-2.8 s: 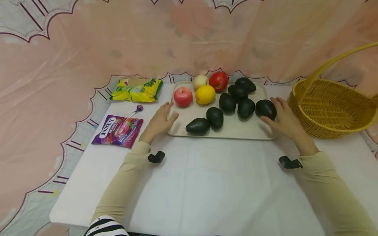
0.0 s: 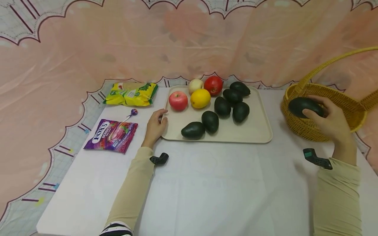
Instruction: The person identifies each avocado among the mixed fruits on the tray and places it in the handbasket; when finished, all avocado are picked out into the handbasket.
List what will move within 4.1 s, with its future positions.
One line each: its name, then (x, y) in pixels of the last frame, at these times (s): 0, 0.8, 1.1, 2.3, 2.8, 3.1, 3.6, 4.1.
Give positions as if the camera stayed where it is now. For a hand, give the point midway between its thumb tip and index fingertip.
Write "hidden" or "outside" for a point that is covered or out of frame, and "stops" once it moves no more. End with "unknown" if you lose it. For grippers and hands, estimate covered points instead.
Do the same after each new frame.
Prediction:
dark green avocado: (305, 108) (309, 113) (307, 116) (307, 121) stops
right hand: (302, 105) (306, 110) (302, 113) (297, 106) (279, 105) (266, 108) (249, 110) (237, 111)

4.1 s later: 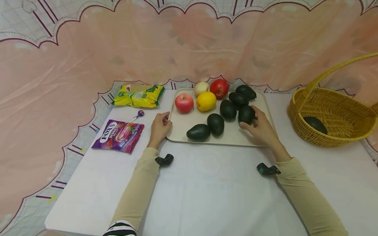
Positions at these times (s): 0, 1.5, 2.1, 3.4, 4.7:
dark green avocado: (246, 116) (266, 109) (287, 106) (331, 108) (331, 123)
right hand: (243, 114) (261, 108) (283, 103) (332, 104) (332, 116)

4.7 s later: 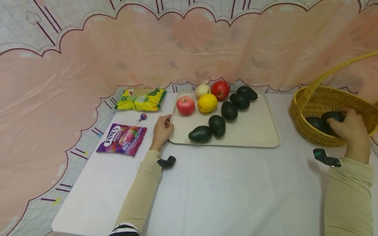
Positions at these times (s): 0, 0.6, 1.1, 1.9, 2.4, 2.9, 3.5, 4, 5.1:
dark green avocado: (334, 121) (332, 127) (331, 126) (315, 123) (321, 123) stops
yellow wicker handbasket: (334, 117) (332, 120) (332, 122) (321, 120) stops
right hand: (334, 114) (331, 119) (327, 119) (309, 115) (309, 106) (303, 95) (245, 107) (199, 128) (196, 130)

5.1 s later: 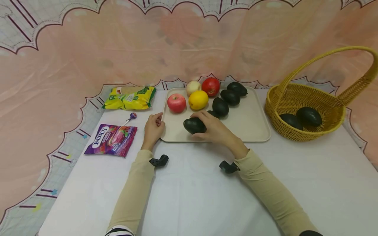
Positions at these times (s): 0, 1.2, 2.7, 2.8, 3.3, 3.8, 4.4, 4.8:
dark green avocado: (195, 125) (233, 101) (296, 82) (301, 81) (304, 87) (293, 94) (286, 102) (284, 106)
right hand: (188, 127) (225, 100) (295, 79) (300, 79) (304, 84) (293, 89) (281, 98) (277, 102)

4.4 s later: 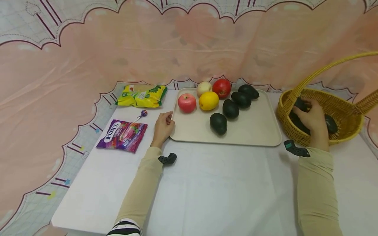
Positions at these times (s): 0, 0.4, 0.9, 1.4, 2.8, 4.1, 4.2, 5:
dark green avocado: (300, 107) (297, 111) (298, 111) (295, 113) stops
right hand: (294, 102) (289, 107) (291, 106) (300, 100) (284, 92) (217, 120) (216, 122) (216, 123)

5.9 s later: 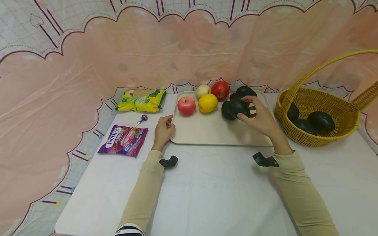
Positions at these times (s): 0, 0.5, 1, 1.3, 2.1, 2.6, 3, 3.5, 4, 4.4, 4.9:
dark green avocado: (239, 109) (262, 98) (281, 94) (285, 94) (308, 98) (310, 99) (310, 99) (306, 103) (305, 102) (303, 107) (302, 107)
right hand: (236, 107) (261, 96) (281, 92) (286, 92) (313, 95) (312, 97) (310, 99) (304, 100) stops

